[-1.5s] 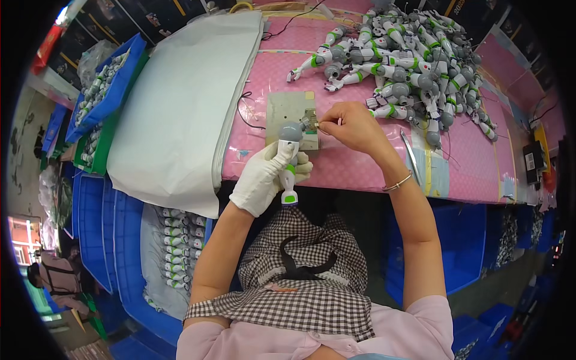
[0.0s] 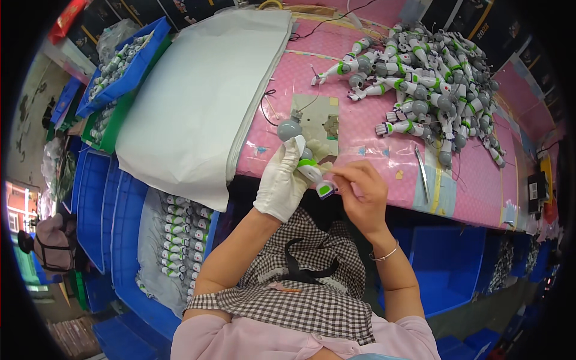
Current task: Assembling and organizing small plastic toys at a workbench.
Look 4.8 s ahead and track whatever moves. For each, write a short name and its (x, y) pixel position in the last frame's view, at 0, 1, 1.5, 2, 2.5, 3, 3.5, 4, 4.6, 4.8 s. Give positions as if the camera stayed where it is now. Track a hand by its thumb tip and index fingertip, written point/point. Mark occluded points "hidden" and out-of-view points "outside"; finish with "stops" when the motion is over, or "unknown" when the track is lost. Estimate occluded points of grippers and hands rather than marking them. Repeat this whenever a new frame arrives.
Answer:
white and green toy arm: (304, 160) (307, 162) (310, 168) (308, 166) (307, 165) (304, 166) (305, 166) (302, 164) (268, 166) (214, 190)
thin wooden stick: (324, 168) (320, 172) (321, 161) (317, 154) (318, 148) (316, 149) (312, 168) (324, 164) (356, 147) (356, 148)
left hand: (287, 141)/(304, 138) (293, 142)/(309, 140) (291, 145)/(312, 152) (287, 143)/(310, 153) (289, 140)/(311, 150) (286, 142)/(307, 150) (286, 142)/(307, 149) (284, 143)/(309, 149) (261, 141)/(296, 133) (206, 162)/(243, 155)
right hand: (337, 178)/(338, 168) (334, 179)/(329, 174) (330, 166)/(326, 158) (330, 161)/(325, 152) (328, 162)/(323, 152) (327, 160)/(323, 151) (331, 174)/(327, 166) (338, 172)/(336, 166) (362, 155)/(363, 149) (357, 146)/(358, 141)

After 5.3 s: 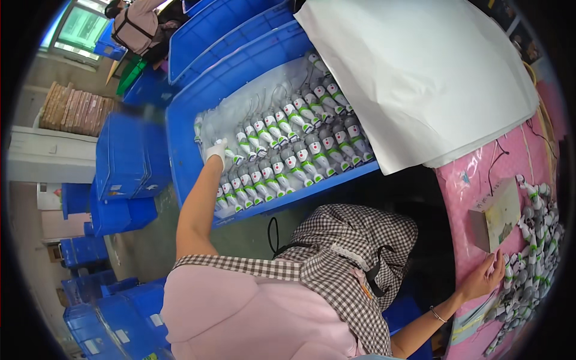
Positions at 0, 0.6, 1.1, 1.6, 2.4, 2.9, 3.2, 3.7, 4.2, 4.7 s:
white and green toy arm: (231, 155) hidden hidden hidden (249, 152) stops
white and green toy arm: (532, 193) (532, 193) (533, 193) (537, 192) (510, 222) (504, 221) (487, 211) (454, 242) (450, 247) (446, 259)
left hand: (227, 138)/(227, 142) (251, 133)/(239, 134) (361, 83)/(352, 65) (535, 214)/(542, 195) (523, 200)/(522, 209) (516, 180)/(513, 189) (509, 174)/(511, 208) (481, 209)/(476, 246) (477, 213)/(472, 252) (463, 257)/(461, 256)
right hand: (495, 256)/(501, 250) (501, 274)/(508, 270) (536, 213)/(541, 202) (521, 297)/(546, 255) (473, 255)/(495, 244) (467, 257)/(489, 250) (475, 260)/(483, 250) (500, 260)/(499, 244) (504, 264)/(504, 249) (501, 261)/(499, 247)

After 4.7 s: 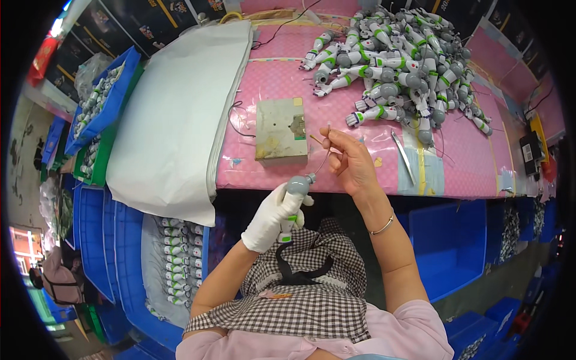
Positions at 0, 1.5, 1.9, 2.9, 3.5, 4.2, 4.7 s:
white and green toy arm: (292, 207) (278, 167) (210, 156) hidden hidden hidden hidden
white and green toy arm: (323, 56) (323, 56) (323, 56) (323, 56) (328, 57) (258, 126) (264, 169)
left hand: (292, 191)/(304, 186) (272, 147)/(287, 149) (204, 141)/(214, 138) (311, 55)/(310, 47) (323, 57)/(316, 53) (239, 103)/(258, 100) (249, 156)/(261, 147)
right hand: (336, 132)/(324, 130) (322, 118)/(320, 124) (355, 138)/(352, 134) (347, 147)/(346, 145) (340, 148)/(339, 146) (319, 149)/(314, 142) (313, 190)/(305, 172)

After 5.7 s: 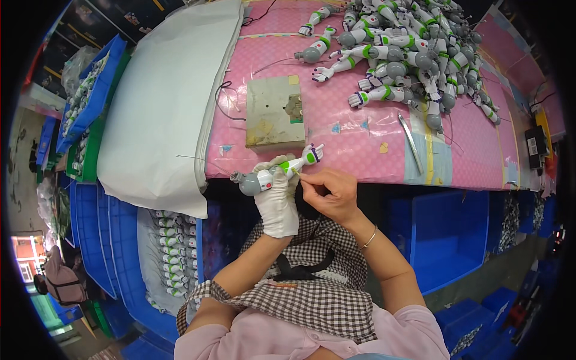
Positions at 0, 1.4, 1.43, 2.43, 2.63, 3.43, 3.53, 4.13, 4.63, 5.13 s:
white and green toy arm: (281, 170) (283, 169) (283, 169) (282, 169) (282, 169) (284, 171) (284, 170) (225, 165) (227, 147) (240, 155)
thin wooden stick: (299, 174) (307, 165) (307, 165) (305, 167) (305, 166) (301, 168) (304, 165) (330, 117) (330, 125) (330, 125)
right hand: (307, 180)/(306, 175) (310, 175)/(312, 173) (311, 173)/(312, 171) (310, 172)/(312, 172) (310, 175)/(313, 173) (309, 174)/(310, 172) (310, 173)/(311, 171) (342, 123)/(339, 118) (294, 174)/(276, 152) (285, 188)/(279, 176)

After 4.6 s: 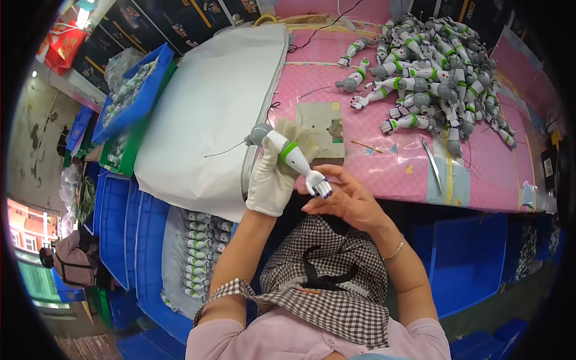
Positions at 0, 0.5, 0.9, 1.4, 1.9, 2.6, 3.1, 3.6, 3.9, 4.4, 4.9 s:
white and green toy arm: (288, 153) (299, 161) (328, 199) (325, 174) (318, 167) (239, 213) (201, 308) (191, 303) (177, 296) (177, 296) hidden
white and green toy arm: (356, 77) (356, 77) (356, 77) (356, 77) (356, 77) (356, 80) (335, 94) (302, 118) (267, 178) (280, 164) (293, 161)
left hand: (264, 142)/(282, 124) (272, 137)/(305, 130) (304, 170)/(333, 181) (329, 164)/(331, 167) (322, 151)/(330, 156) (262, 199)/(264, 195) (190, 300)/(191, 304) (179, 276)/(175, 277) (228, 172)/(253, 156) (268, 150)/(253, 141) (291, 155)/(295, 143)
right hand: (335, 186)/(320, 167) (325, 198)/(321, 187) (370, 133)/(359, 128) (352, 136)/(351, 135) (351, 136)/(354, 137) (364, 79)/(353, 72) (362, 49)/(364, 33) (302, 136)/(303, 110) (279, 171)/(269, 165) (325, 171)/(303, 166) (330, 176)/(315, 181)

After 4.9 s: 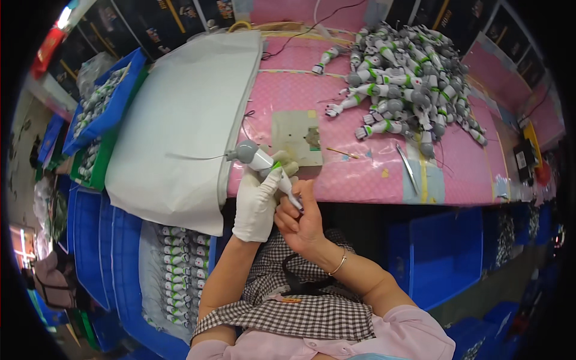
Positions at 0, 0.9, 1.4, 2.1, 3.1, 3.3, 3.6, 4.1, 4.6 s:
white and green toy arm: (272, 170) (291, 176) (293, 179) stops
thin wooden stick: hidden (298, 174) (301, 174) (302, 170) (303, 155) (302, 155) (307, 153) (307, 153) (305, 160)
left hand: (270, 164)/(273, 152) (304, 187)/(297, 160) (305, 187)/(294, 155) (307, 186)/(296, 156) stops
right hand: (310, 184)/(295, 190) (315, 175)/(309, 169) (319, 178)/(311, 169) (319, 171)/(315, 167) (317, 158)/(315, 153) (318, 158)/(315, 153) (318, 159)/(315, 154) (319, 159)/(315, 153) (318, 162)/(314, 157)

